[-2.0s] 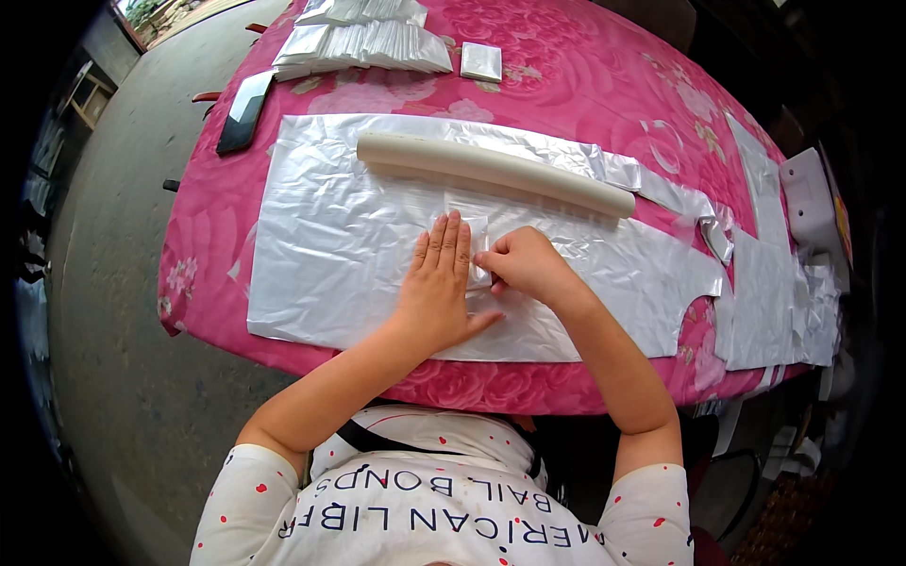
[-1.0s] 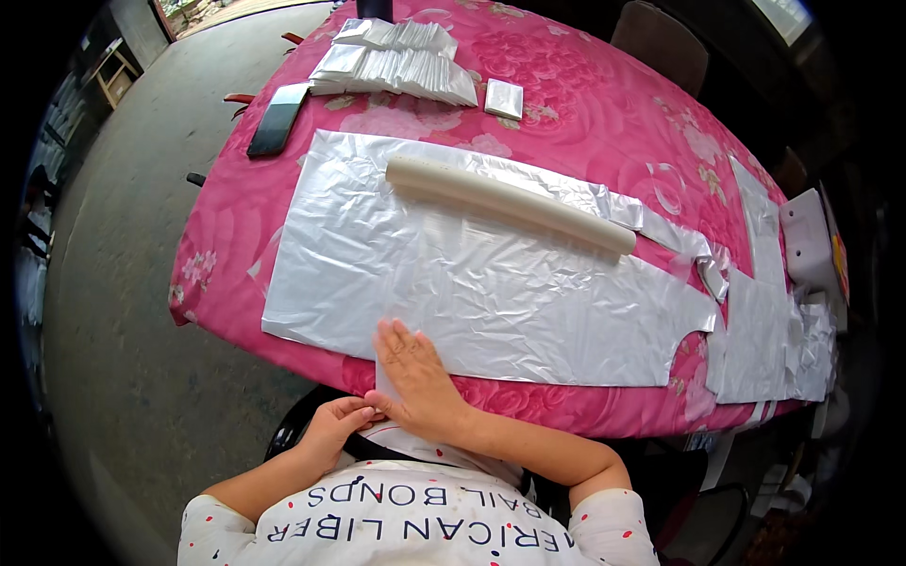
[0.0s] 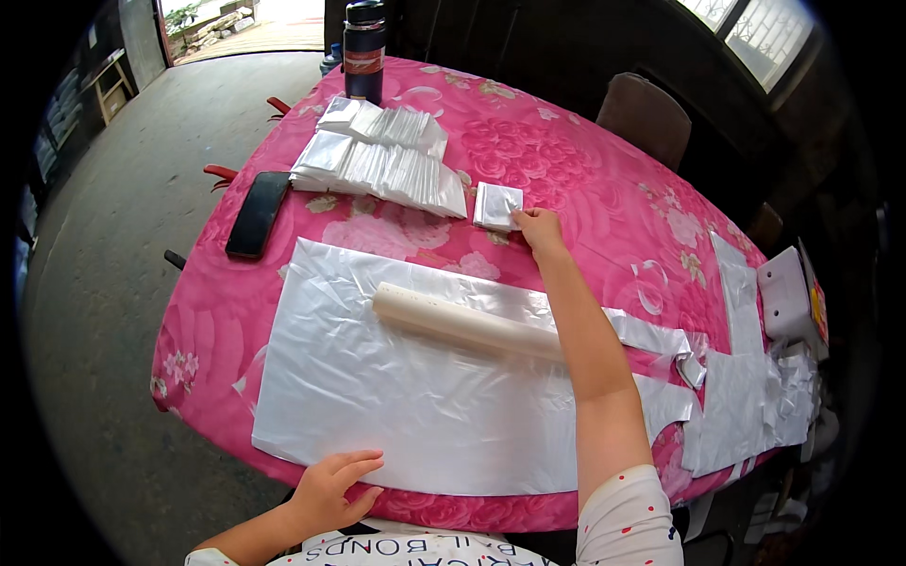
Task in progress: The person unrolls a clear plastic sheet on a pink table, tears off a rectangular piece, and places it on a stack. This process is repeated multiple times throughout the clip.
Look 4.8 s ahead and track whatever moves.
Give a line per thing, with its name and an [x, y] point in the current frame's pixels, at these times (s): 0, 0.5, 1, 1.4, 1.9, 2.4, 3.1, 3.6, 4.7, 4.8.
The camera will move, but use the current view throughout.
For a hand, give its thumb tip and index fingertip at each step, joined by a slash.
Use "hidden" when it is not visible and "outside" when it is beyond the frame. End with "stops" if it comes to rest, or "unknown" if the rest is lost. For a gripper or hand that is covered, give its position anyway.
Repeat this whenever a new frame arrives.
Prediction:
white plastic tube: [490, 330] [499, 333] [508, 410] [550, 422] [527, 420] [517, 419] [531, 424] [559, 430] [547, 431] [547, 432]
translucent white plastic bag: [467, 382] [467, 382] [467, 382] [467, 382] [467, 382] [467, 382] [504, 385] [588, 438] [469, 399] [466, 392]
left hand: [379, 492]/[381, 465] [383, 489]/[388, 463] [502, 479]/[520, 420] [532, 490]/[554, 432] [445, 469]/[456, 414] [437, 467]/[446, 412] [525, 496]/[550, 444] [554, 460]/[551, 442] [448, 409]/[467, 379] [505, 439]/[528, 407]
right hand: [509, 211]/[514, 216] [532, 346]/[544, 315] [536, 467]/[540, 431] [702, 354]/[715, 347] [540, 439]/[555, 402] [557, 434]/[576, 398] [688, 423]/[690, 420] [527, 515]/[539, 497] [520, 531]/[531, 525] [521, 531]/[531, 524]

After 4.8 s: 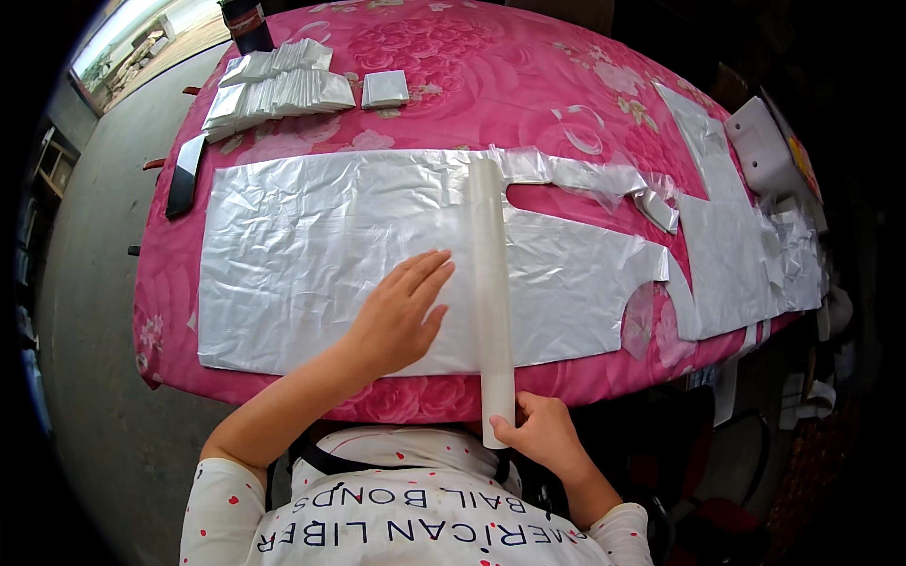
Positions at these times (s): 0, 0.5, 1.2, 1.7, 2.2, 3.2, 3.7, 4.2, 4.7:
white plastic tube: [491, 296] [488, 298] [489, 295] [489, 295] [488, 301] [259, 293] [235, 294] [307, 267] [327, 341]
translucent white plastic bag: [379, 262] [397, 255] [358, 221] [328, 255] [330, 250] [238, 275] [201, 272] [265, 240] [313, 318]
left hand: [434, 305]/[444, 260] [469, 314]/[464, 266] [477, 317]/[470, 267] [469, 289]/[463, 242] [432, 154]/[454, 175] [241, 395]/[230, 367] [245, 433]/[261, 378] [278, 399]/[326, 378] [287, 425]/[328, 410]
right hand: [492, 422]/[509, 414] [492, 318]/[505, 331] [303, 201]/[322, 192] [330, 305]/[323, 247] [504, 317]/[500, 269] [240, 320]/[222, 288] [213, 262]/[236, 230] [263, 261]/[285, 230] [354, 249]/[365, 235]

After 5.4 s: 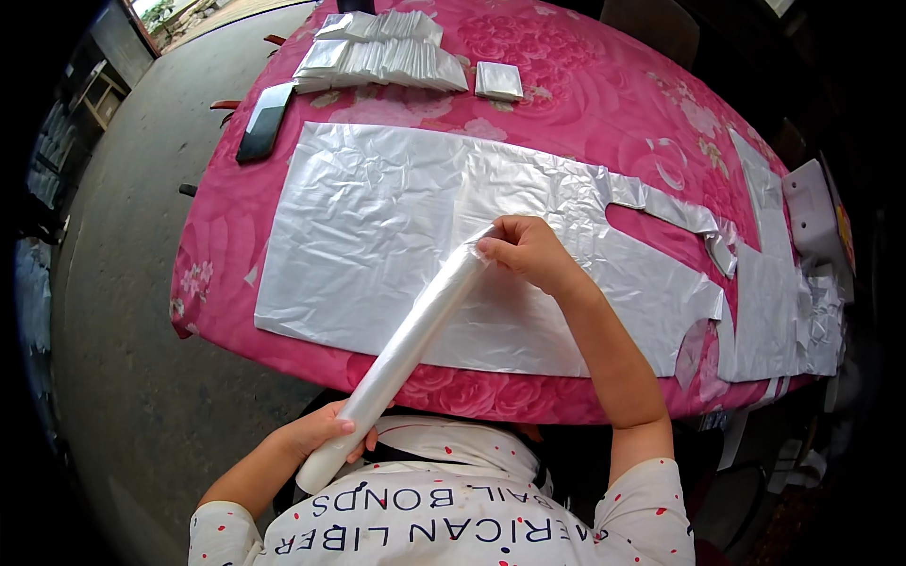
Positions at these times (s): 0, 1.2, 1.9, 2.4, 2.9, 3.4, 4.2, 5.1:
white plastic tube: [403, 351] [472, 309] [550, 263] [507, 329] [515, 190] [515, 199] stops
translucent white plastic bag: [429, 314] [497, 270] [490, 292] [492, 288] [493, 294] [494, 320] [498, 272] [500, 266]
left hand: [353, 426]/[389, 408] [472, 409]/[491, 346] [489, 431]/[507, 369] [468, 410]/[508, 380] [464, 414]/[501, 397] [460, 394]/[489, 345] [501, 366]/[495, 299] [473, 307]/[492, 284]
right hand: [481, 243]/[484, 249] [549, 191]/[549, 187] [566, 289]/[572, 250] [535, 347]/[522, 315] [541, 230]/[522, 194] [513, 351]/[499, 329] [508, 296]/[514, 301] [529, 289]/[508, 263]

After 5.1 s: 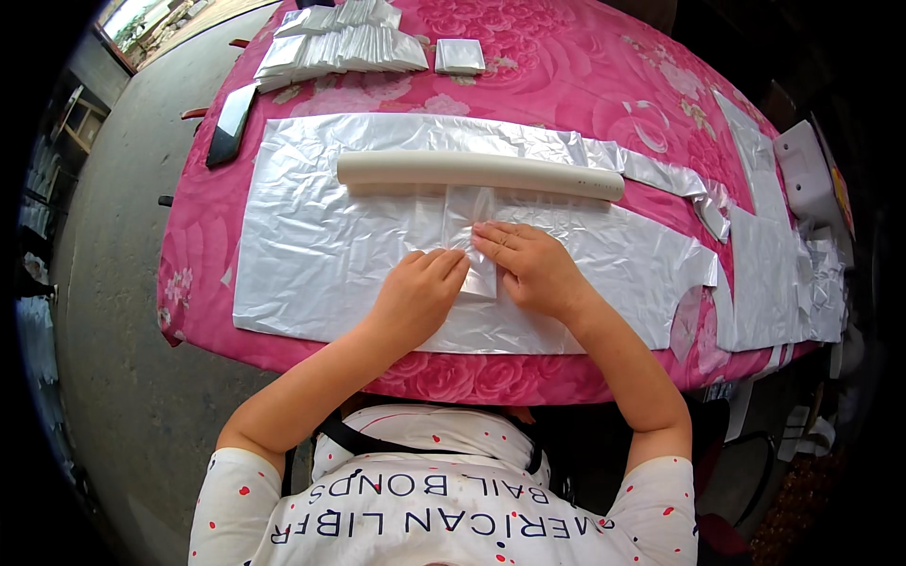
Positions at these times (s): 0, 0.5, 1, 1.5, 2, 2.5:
translucent white plastic bag: [471, 243] [473, 303] [469, 274] [472, 273] [481, 273] [480, 273]
left hand: [448, 288]/[465, 263] [433, 351]/[462, 329] [451, 293]/[431, 238] [465, 310]/[469, 244] [507, 335]/[477, 242] [504, 333]/[474, 239]
right hand: [505, 265]/[480, 240] [499, 336]/[481, 323] [493, 280]/[498, 295] [492, 274]/[499, 297] [494, 277]/[498, 296] [504, 310]/[524, 299]

